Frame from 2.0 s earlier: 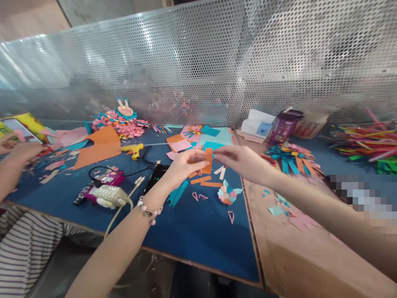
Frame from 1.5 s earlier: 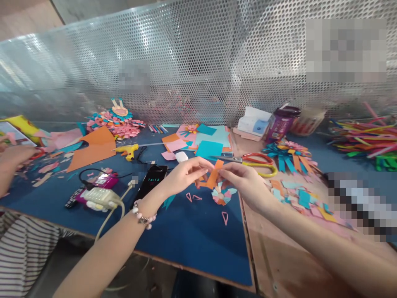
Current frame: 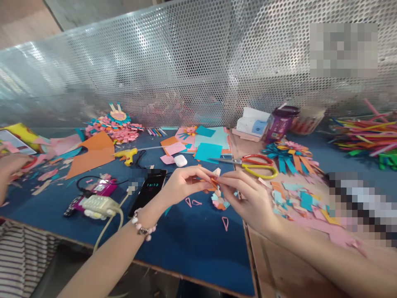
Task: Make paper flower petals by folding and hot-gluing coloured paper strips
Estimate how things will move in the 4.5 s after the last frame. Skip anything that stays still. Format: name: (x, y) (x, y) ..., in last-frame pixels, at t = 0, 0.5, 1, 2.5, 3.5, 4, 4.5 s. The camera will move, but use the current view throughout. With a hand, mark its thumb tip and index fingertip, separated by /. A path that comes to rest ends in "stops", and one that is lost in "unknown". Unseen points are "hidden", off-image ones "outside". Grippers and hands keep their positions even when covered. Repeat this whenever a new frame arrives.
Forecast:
orange paper strip: (213, 180) (213, 182) (213, 183) (215, 185) (213, 186) stops
left hand: (210, 185)/(212, 185) (210, 185)/(211, 183) (211, 185)/(211, 184) (212, 189)/(214, 181) (210, 186)/(217, 171) (211, 188)/(217, 177) (211, 191)/(216, 178)
right hand: (224, 185)/(215, 182) (224, 186)/(215, 183) (225, 187)/(215, 184) (221, 191)/(217, 186) (222, 192)/(221, 192) (220, 193)/(219, 189) (222, 196)/(219, 192)

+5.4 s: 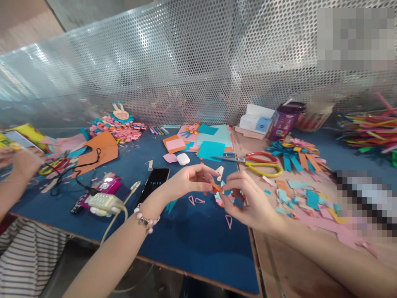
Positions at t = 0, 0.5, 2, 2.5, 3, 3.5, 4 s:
left hand: (213, 188)/(218, 176) (210, 185)/(215, 173) (208, 182)/(213, 170) (210, 183)/(214, 172) stops
right hand: (225, 196)/(223, 191) (222, 195)/(228, 193) (232, 190)/(228, 182) (233, 189)/(230, 186) (233, 188)/(232, 188) (233, 190)/(231, 187) (232, 194)/(230, 193)

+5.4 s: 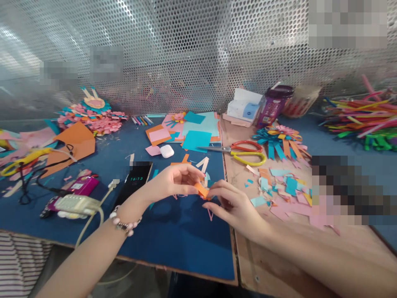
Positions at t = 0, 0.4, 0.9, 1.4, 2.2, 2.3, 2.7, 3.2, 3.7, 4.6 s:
orange paper strip: (202, 190) (199, 183) stops
right hand: (206, 206)/(204, 201) (213, 195)/(211, 197) (219, 192)/(215, 192) (230, 192)/(226, 192) (213, 193)/(208, 195) (211, 194)/(205, 194) (215, 189)/(210, 192) (218, 185)/(214, 189) (208, 196)/(204, 198) (209, 193)/(205, 195)

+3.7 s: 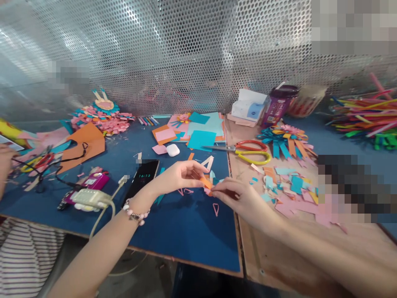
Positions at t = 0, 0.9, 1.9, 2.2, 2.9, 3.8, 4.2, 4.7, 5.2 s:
right hand: (214, 191)/(209, 195) (215, 189)/(211, 191) (217, 188)/(214, 193) (222, 182)/(217, 190) (219, 186)/(215, 193) (220, 184)/(217, 190) (213, 190)/(214, 196) (217, 185)/(217, 191) (215, 187)/(215, 190)

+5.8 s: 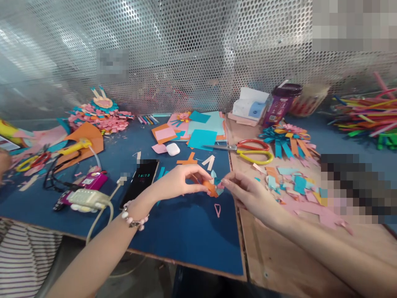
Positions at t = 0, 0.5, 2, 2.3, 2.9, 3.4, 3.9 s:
orange paper strip: (210, 188) (212, 187) (212, 189) (211, 188) (209, 186) (166, 158) (175, 160)
left hand: (208, 189)/(210, 180) (210, 190)/(212, 180) (209, 193)/(214, 176) (209, 190)/(210, 179) (206, 185)/(209, 175) (170, 164)/(174, 157) (208, 176)/(213, 167)
right hand: (222, 180)/(224, 188) (218, 184)/(220, 192) (218, 187)/(222, 197) (218, 188)/(223, 200) (218, 189)/(218, 199) (227, 178)/(220, 183) (240, 162)/(213, 177)

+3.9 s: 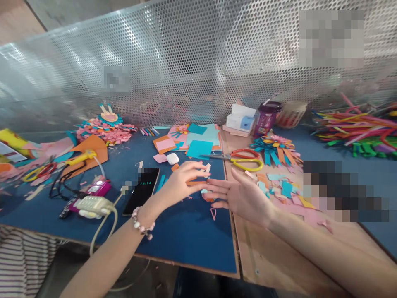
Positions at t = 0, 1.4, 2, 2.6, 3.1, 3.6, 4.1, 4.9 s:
left hand: (204, 182)/(208, 174) (203, 177)/(204, 176) (205, 180)/(205, 186) (198, 168)/(200, 169) (198, 169)/(201, 170) (202, 174)/(205, 173) (202, 173)/(211, 177) (200, 171)/(206, 175)
right hand: (231, 169)/(208, 182) (236, 164)/(213, 166) (238, 167)/(217, 163) (231, 175)/(224, 173) (198, 183)/(196, 180) (205, 172)/(199, 171) (208, 165)/(206, 168) (206, 178)/(196, 158)

